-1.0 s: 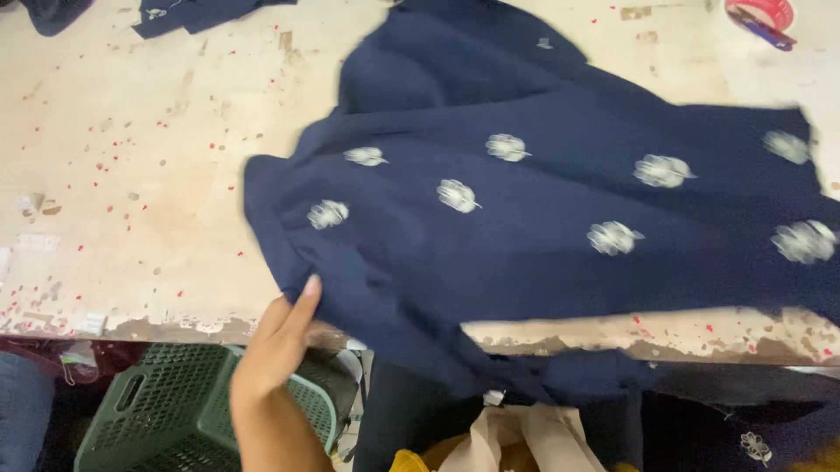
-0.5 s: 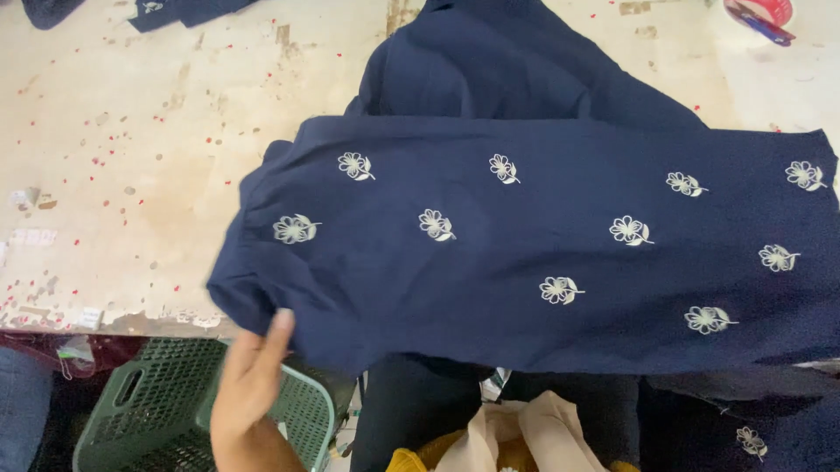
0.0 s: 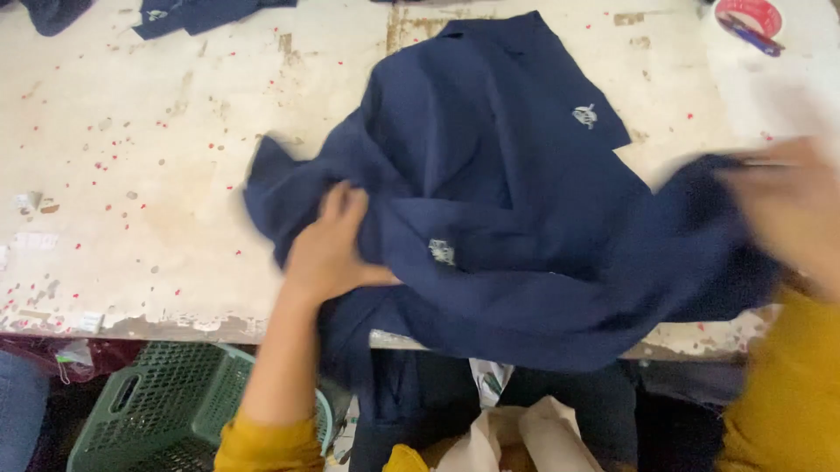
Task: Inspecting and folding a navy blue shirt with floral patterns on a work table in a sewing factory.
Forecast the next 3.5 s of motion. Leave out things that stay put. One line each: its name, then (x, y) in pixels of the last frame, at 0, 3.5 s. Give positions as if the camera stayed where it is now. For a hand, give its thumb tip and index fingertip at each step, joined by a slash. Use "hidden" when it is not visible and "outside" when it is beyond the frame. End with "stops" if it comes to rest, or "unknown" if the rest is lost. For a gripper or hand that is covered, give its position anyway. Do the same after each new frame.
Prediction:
navy blue shirt with white flowers: (505, 223) (531, 189)
left hand: (394, 274)/(346, 191) (369, 233)/(349, 190)
right hand: (722, 193)/(696, 186) (718, 193)/(733, 163)

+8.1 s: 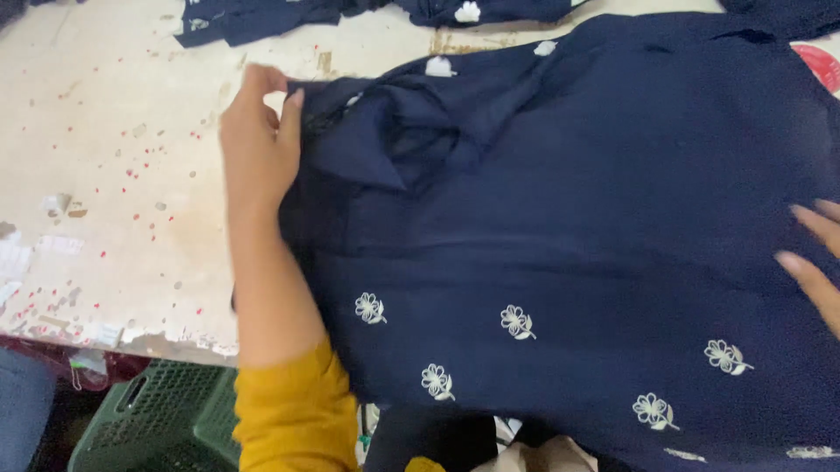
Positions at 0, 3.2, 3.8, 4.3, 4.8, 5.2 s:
navy blue shirt with white flowers: (551, 243) (547, 269) (532, 269) (545, 258) (590, 282) (566, 284)
left hand: (303, 115)/(292, 109) (292, 181)/(283, 169) (302, 167)/(301, 176) (377, 272)/(360, 233) (437, 329)/(416, 287) (426, 339)/(399, 286)

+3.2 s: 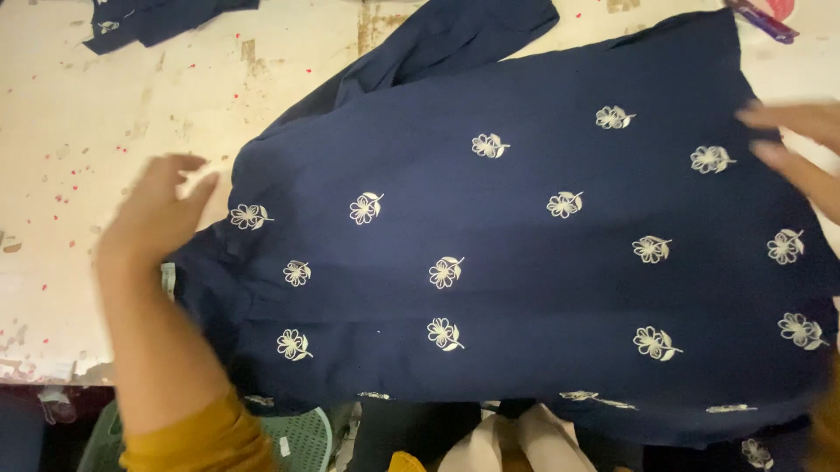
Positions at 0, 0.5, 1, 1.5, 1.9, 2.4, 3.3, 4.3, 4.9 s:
navy blue shirt with white flowers: (512, 243) (497, 244) (504, 232) (555, 251) (526, 257) (499, 253) (500, 251) (530, 263) (518, 264)
left hand: (222, 185)/(214, 172) (233, 168)/(236, 177) (321, 271)/(300, 232) (391, 323)/(365, 282) (382, 334)/(348, 283) (361, 333)/(326, 287) (354, 346)/(307, 302) (333, 263)/(303, 291) (312, 289)/(272, 307)
right hand: (744, 132)/(725, 101) (671, 67)/(666, 62) (637, 201)/(644, 147) (714, 206)/(729, 169) (370, 278)/(354, 266) (270, 259)/(251, 240) (310, 296)/(287, 278) (708, 330)/(664, 316) (796, 287)/(790, 240)

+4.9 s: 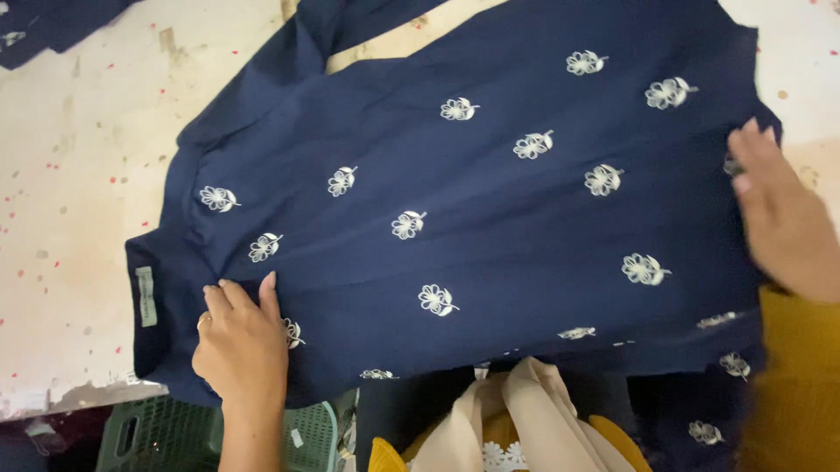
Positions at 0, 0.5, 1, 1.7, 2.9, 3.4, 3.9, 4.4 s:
navy blue shirt with white flowers: (479, 216) (480, 214) (467, 218) (489, 218) (505, 243) (506, 252) (478, 190) (364, 84)
left hand: (272, 273)/(234, 297) (269, 273)/(219, 282) (263, 251)/(241, 261) (420, 220)/(395, 142) (284, 394)/(270, 382) (306, 295)/(258, 212) (317, 158)/(356, 142) (143, 249)/(140, 260)
right hand: (738, 190)/(729, 146) (793, 190)/(801, 189) unknown

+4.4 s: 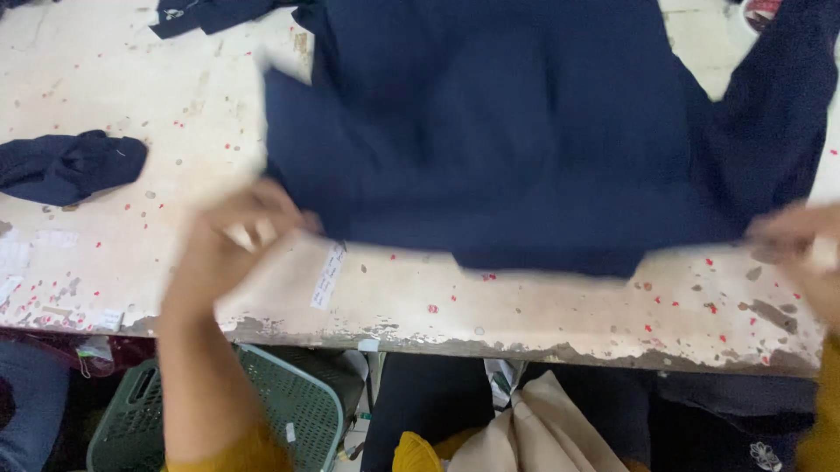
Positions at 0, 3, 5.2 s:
navy blue shirt with white flowers: (505, 118) (506, 183) (521, 210)
left hand: (291, 212)/(289, 219) (628, 424)/(628, 427) (345, 158)/(316, 133)

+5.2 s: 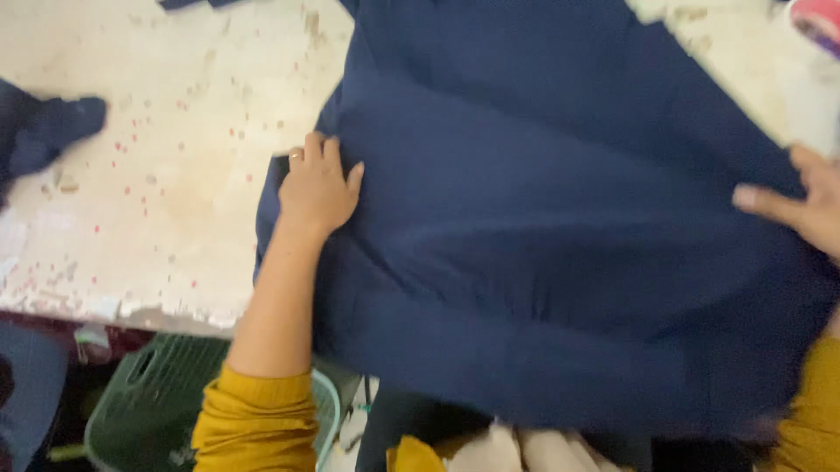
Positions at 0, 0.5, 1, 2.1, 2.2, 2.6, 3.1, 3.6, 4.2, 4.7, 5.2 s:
navy blue shirt with white flowers: (538, 210) (519, 205) (544, 156) (537, 192) (531, 183) (443, 151) (422, 159) (419, 131) (418, 137) (417, 137) (403, 135)
left hand: (358, 148)/(329, 119) (402, 35)/(385, 33) (371, 8)/outside (468, 308)/(455, 241) (458, 296)/(449, 228) (394, 249)/(405, 210) (469, 296)/(491, 262) (449, 279)/(464, 238) (421, 293)/(419, 230) (421, 294)/(419, 230) (409, 281)/(406, 225)
right hand: (756, 181)/(776, 147) (595, 93)/(665, 24) outside (689, 282)/(704, 232) (695, 278)/(711, 231) (634, 308)/(638, 256) (636, 352)/(611, 317) (783, 277)/(833, 266) (765, 322)/(740, 302) (758, 317)/(731, 314) (807, 344)/(783, 305)

